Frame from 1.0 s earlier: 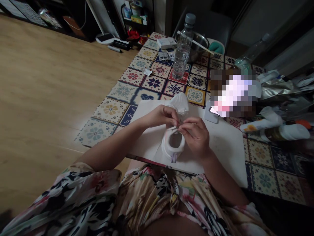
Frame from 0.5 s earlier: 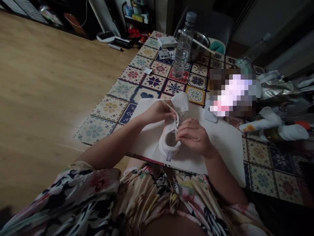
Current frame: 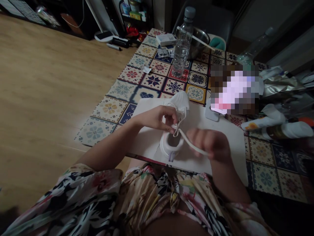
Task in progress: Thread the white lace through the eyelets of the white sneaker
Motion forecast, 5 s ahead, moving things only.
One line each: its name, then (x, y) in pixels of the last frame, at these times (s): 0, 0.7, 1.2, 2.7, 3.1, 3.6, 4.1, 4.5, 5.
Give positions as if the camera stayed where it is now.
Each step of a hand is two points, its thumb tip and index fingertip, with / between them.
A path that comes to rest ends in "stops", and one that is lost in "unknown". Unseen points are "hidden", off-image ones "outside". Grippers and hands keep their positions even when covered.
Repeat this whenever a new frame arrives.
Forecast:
white shoelace: (181, 130) (175, 121) (185, 122) (189, 117) (186, 122) (185, 119) (184, 123) (181, 129) (179, 127)
left hand: (175, 134)/(175, 127) (177, 131)/(174, 130) (168, 119)/(160, 120) (183, 128)/(185, 127) (188, 122)/(180, 121) (189, 122)/(177, 119) (176, 115)/(165, 115) (146, 114)/(136, 110) (165, 125)/(165, 124)
right hand: (201, 151)/(200, 153) (180, 132)/(178, 132) (210, 115)/(201, 121) (191, 120)/(192, 118) (182, 126)/(184, 125) (181, 130)/(186, 128) (196, 128)/(198, 133) (216, 128)/(217, 134) (191, 137)/(193, 137)

